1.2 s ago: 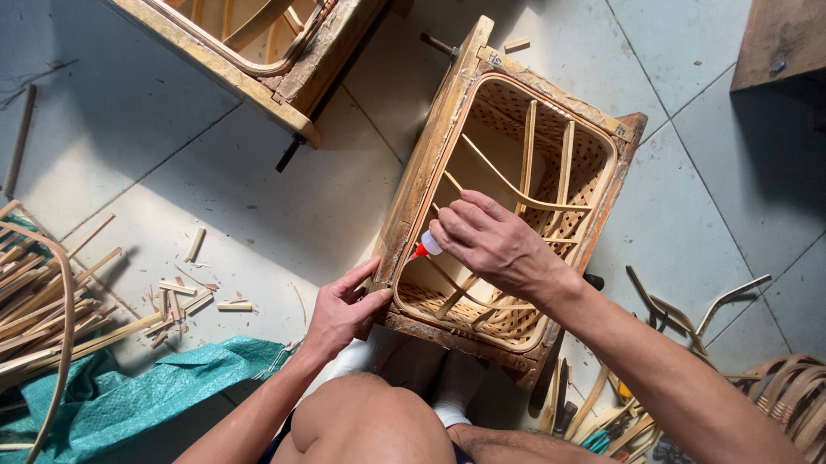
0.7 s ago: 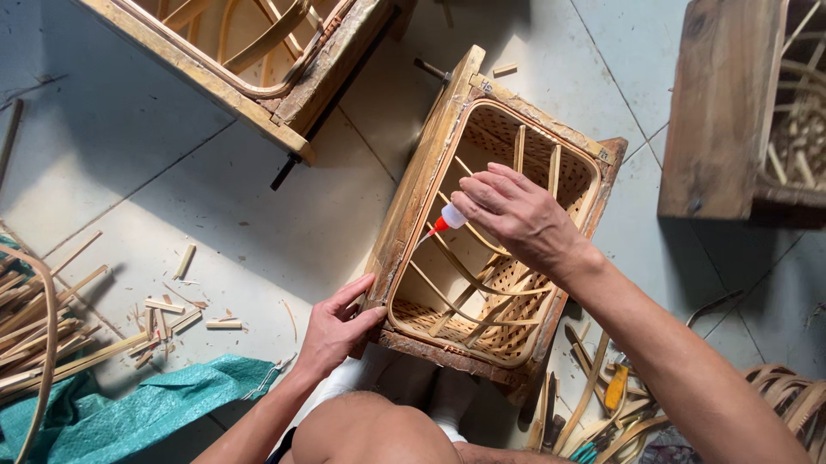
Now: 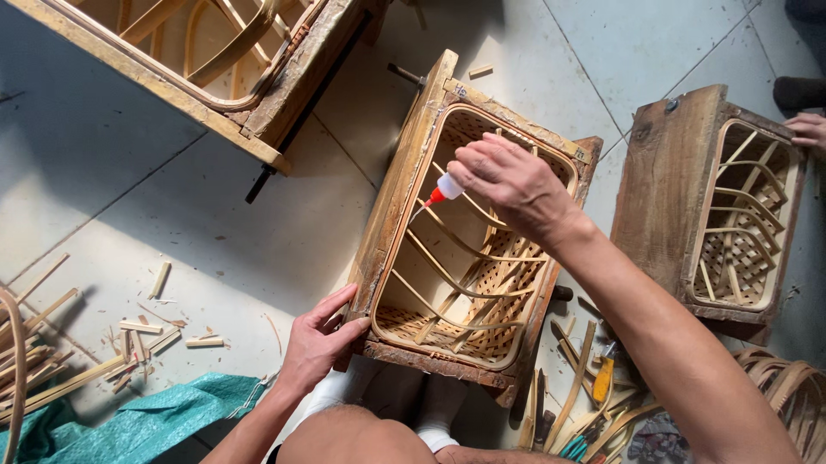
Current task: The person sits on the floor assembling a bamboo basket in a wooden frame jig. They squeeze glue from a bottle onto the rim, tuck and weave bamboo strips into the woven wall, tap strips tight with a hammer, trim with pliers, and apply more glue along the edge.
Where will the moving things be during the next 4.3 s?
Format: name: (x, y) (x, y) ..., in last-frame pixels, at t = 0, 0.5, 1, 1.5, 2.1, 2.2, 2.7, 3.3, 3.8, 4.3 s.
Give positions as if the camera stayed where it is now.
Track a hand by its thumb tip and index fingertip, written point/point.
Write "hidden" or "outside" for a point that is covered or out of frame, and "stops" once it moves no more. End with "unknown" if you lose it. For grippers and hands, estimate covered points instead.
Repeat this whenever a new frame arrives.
small white glue bottle with red nozzle: (449, 187) (443, 181) (449, 158) (469, 123) (473, 98) (476, 91) (533, 118) (517, 136) (531, 148) (533, 150)
left hand: (363, 322)/(356, 286) (361, 324)/(354, 289) (359, 327)/(353, 290) (357, 328)/(351, 291) (354, 332)/(349, 294) (354, 332)/(349, 295) (354, 334)/(347, 296) stops
right hand: (465, 178)/(451, 166) (462, 174)/(447, 157) (470, 149)/(454, 134) (489, 115)/(475, 96) (492, 87)/(479, 72) (495, 80)/(482, 66) (535, 132)/(541, 103) (519, 153)/(527, 127) (532, 164)/(544, 140) (537, 167)/(547, 142)

